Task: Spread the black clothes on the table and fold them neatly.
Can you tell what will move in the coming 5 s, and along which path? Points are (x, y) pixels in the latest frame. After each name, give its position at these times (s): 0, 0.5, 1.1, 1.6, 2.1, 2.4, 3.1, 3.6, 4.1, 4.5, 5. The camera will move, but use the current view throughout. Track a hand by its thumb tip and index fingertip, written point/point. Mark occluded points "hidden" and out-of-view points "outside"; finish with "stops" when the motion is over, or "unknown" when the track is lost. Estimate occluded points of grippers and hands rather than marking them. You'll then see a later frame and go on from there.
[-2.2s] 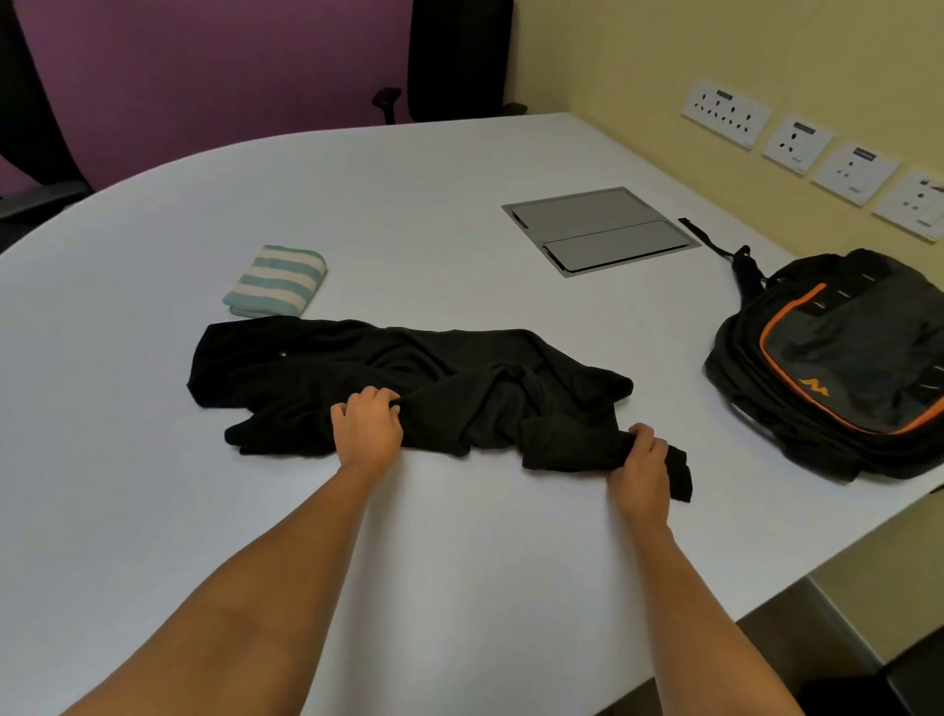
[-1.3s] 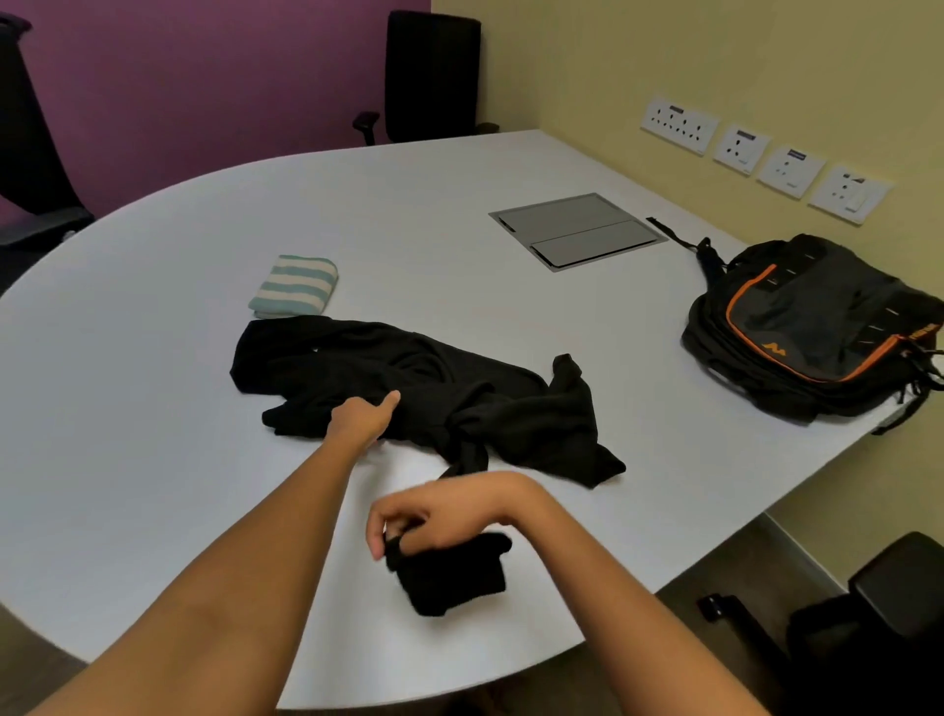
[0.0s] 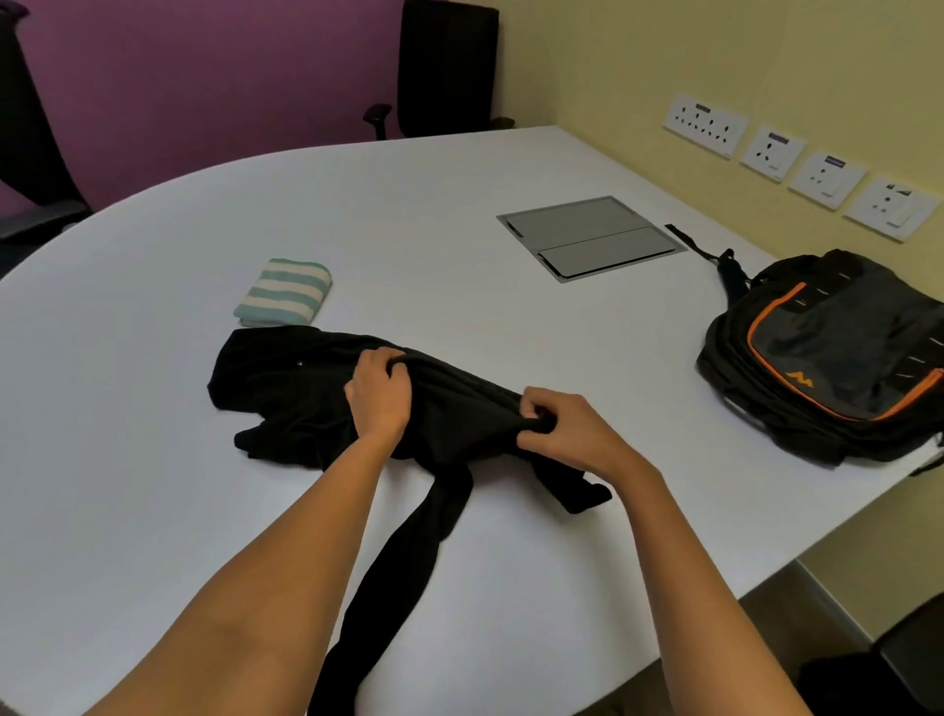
black long-sleeved shirt: (420, 406) (391, 452) (444, 421) (458, 416) (444, 408) (441, 409) (420, 379) (442, 385) (414, 404) (403, 425) (439, 427)
left hand: (390, 361)/(398, 350) (366, 397)/(386, 382) (416, 401)/(433, 390) (404, 415)/(400, 406) (311, 414)/(309, 399) (285, 462)/(268, 440) (275, 322)/(266, 322) (295, 302)/(288, 306) (282, 316)/(286, 316) (312, 407)/(315, 397) (463, 541)/(430, 508)
right hand: (523, 437)/(541, 424) (462, 470)/(484, 458) (581, 396)/(596, 390) (534, 396)/(541, 379) (509, 391)/(510, 376) (396, 521)/(381, 498) (480, 341)/(478, 334) (386, 384)/(401, 369) (284, 482)/(289, 452) (465, 425)/(462, 398) (537, 465)/(532, 424)

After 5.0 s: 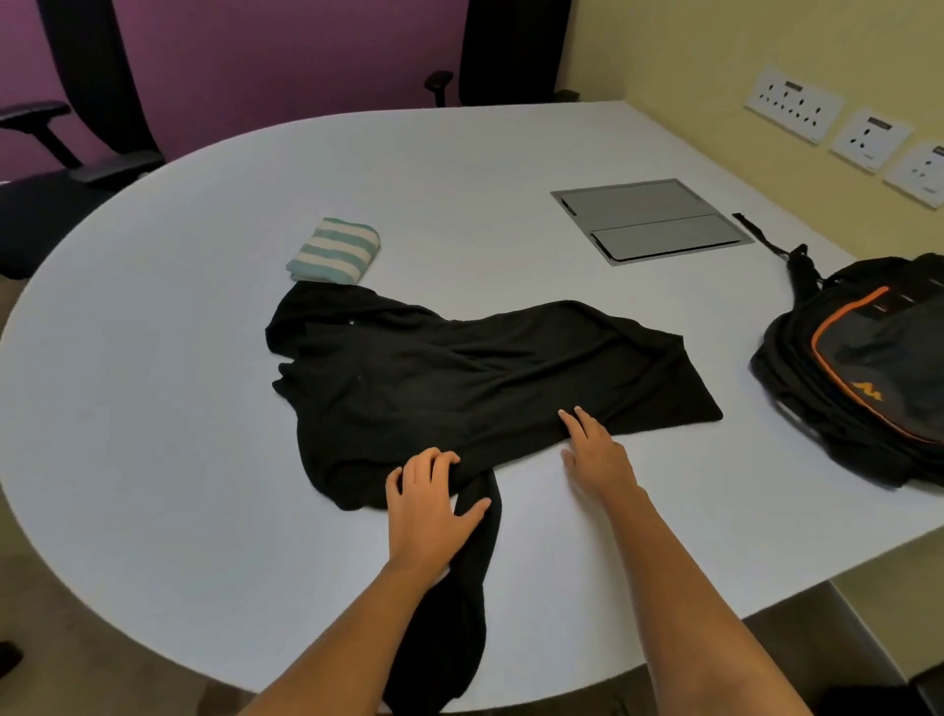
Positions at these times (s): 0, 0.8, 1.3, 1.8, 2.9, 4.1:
black long-sleeved shirt: (472, 396) (492, 406) (492, 403) (466, 390) (483, 375) (501, 430)
left hand: (485, 508)/(456, 472) (315, 536)/(297, 501) (412, 376)/(400, 362) (390, 373)/(371, 345) (413, 451)/(397, 416) (451, 494)/(426, 481)
right hand: (567, 445)/(566, 404) (607, 431)/(598, 425) (557, 356)/(557, 338) (509, 332)/(522, 312) (681, 424)/(676, 404) (664, 438)/(668, 421)

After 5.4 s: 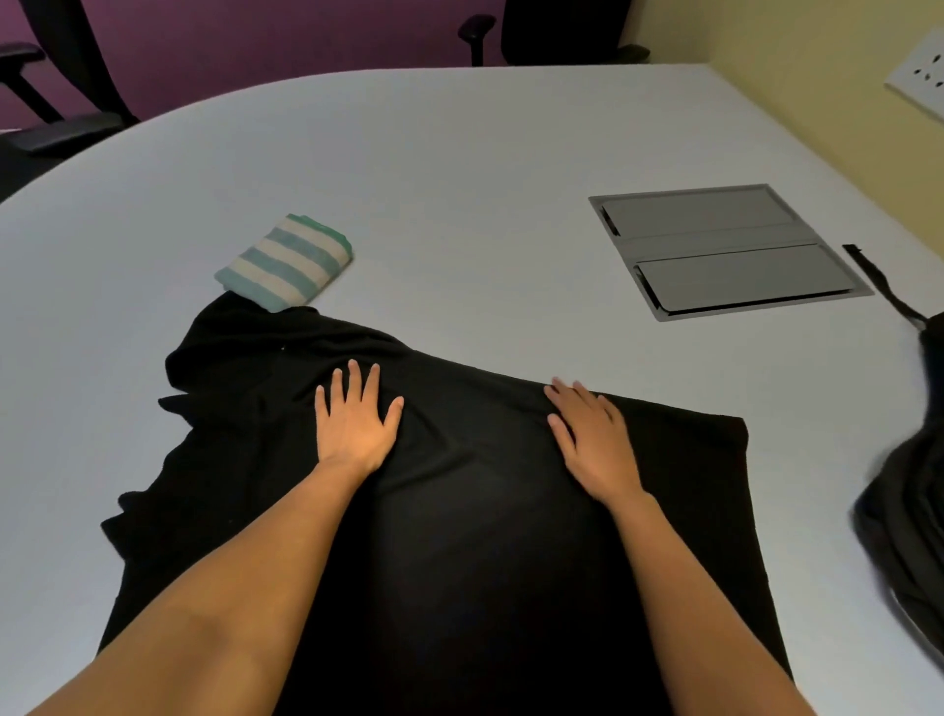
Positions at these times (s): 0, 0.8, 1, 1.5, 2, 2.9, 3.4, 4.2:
black long-sleeved shirt: (457, 531) (450, 581) (445, 602) (438, 608) (411, 512) (400, 480) (409, 487) (435, 523)
left hand: (396, 396)/(369, 362) (304, 528)/(269, 485) (279, 560)/(239, 519) (239, 501)/(223, 504) (239, 309)/(221, 299) (241, 125)/(241, 113) (311, 269)/(311, 253) (332, 418)/(306, 383)
right hand: (553, 413)/(549, 384) (536, 506)/(548, 460) (556, 536)/(573, 488) (566, 488)/(580, 469) (475, 377)/(491, 354) (484, 362)/(498, 347) (487, 366)/(502, 344) (548, 429)/(572, 400)

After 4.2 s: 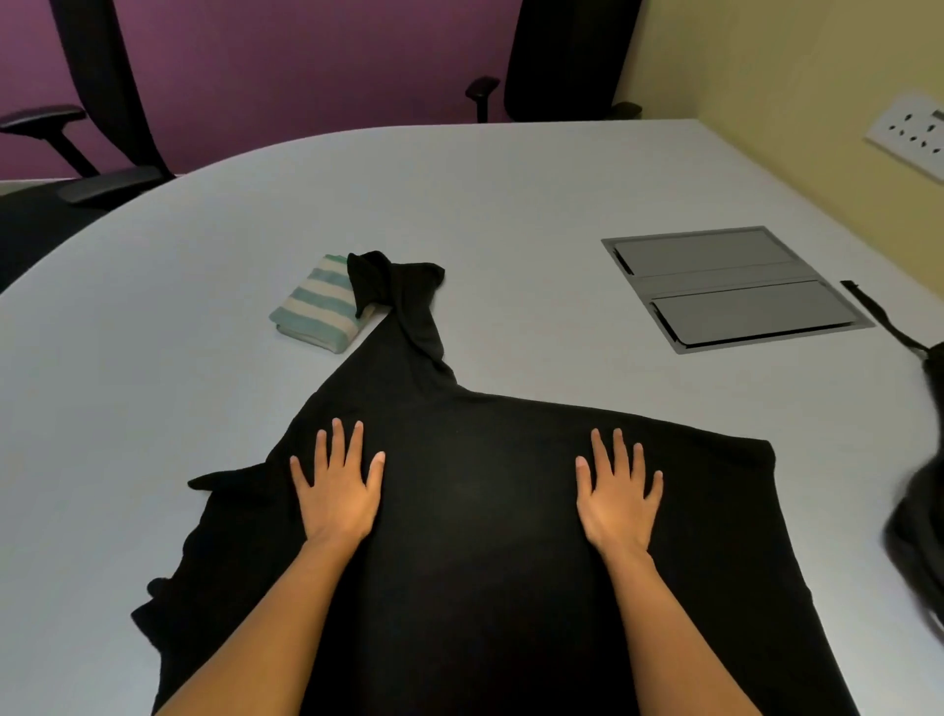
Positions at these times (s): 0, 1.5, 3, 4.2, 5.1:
black long-sleeved shirt: (479, 554) (474, 455) (474, 446) (506, 524) (511, 535)
left hand: (377, 451)/(351, 417) (505, 160)/(494, 139) (474, 150)/(491, 155) (442, 381)/(436, 357) (371, 338)/(366, 331)
right hand: (584, 459)/(604, 430) (490, 191)/(499, 164) (480, 202)/(501, 148) (604, 405)/(610, 379) (651, 450)/(660, 435)

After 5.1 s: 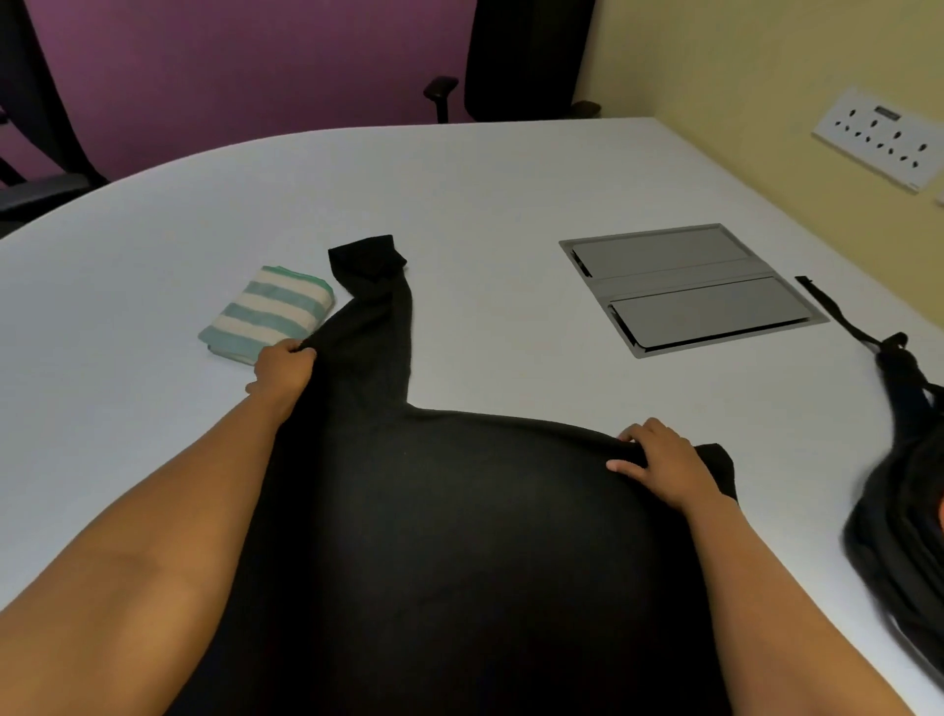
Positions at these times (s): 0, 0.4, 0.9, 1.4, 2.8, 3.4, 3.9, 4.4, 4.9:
black long-sleeved shirt: (465, 561) (461, 622) (449, 699) (470, 685) (359, 628) outside outside outside outside
left hand: (309, 356)/(305, 348) (244, 396)/(245, 359) (151, 555)/(169, 505) (334, 524)/(319, 484) (287, 412)/(275, 382) (242, 594)/(254, 574) outside/(267, 674) outside/(262, 682) outside/(262, 680)
right hand: (609, 461)/(618, 444) (702, 507)/(678, 493) (715, 627)/(694, 604) (637, 575)/(656, 531) (376, 322)/(372, 341) (565, 516)/(473, 506) outside/(629, 711) outside/(415, 705) outside

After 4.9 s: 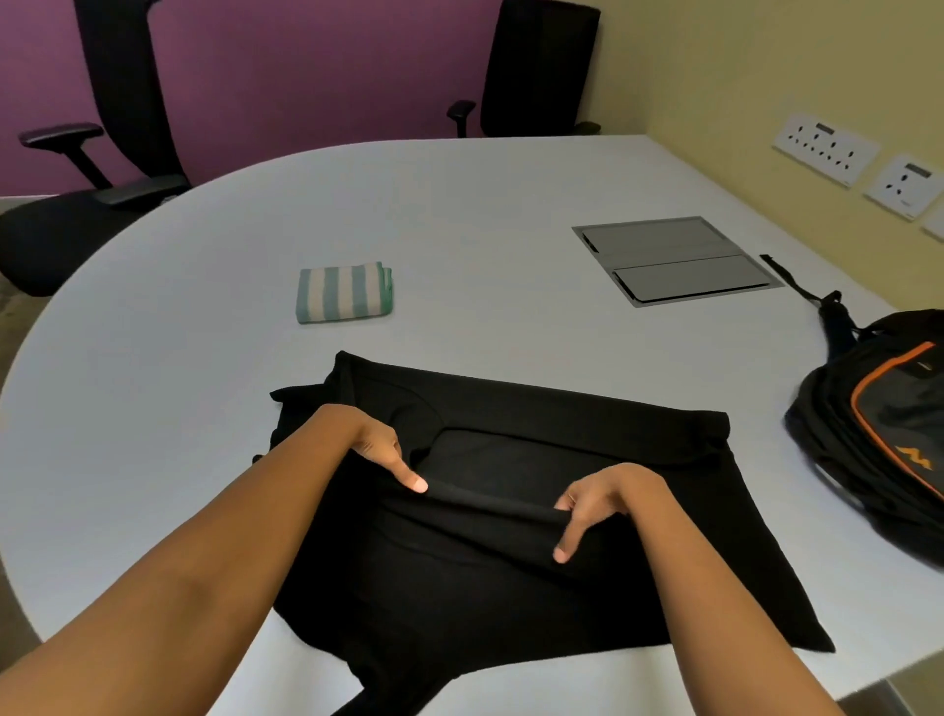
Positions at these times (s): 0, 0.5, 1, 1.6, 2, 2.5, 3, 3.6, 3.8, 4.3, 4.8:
left hand: (427, 487)/(395, 480) (447, 425)/(411, 440) (413, 376)/(408, 367) (403, 352)/(405, 348) (398, 377)/(391, 363) (412, 359)/(409, 363) (406, 347)/(406, 349) (368, 384)/(348, 372) (379, 395)/(354, 400) (376, 372)/(371, 366) (353, 379)/(357, 373)
right hand: (557, 561)/(552, 529) (648, 407)/(648, 414) (557, 420)/(558, 400) (495, 414)/(484, 394) (446, 456)/(445, 443) (459, 423)/(467, 415) (430, 433)/(444, 451) (469, 421)/(472, 416) (463, 440)/(474, 409) (409, 467)/(416, 442) (402, 465)/(404, 448)

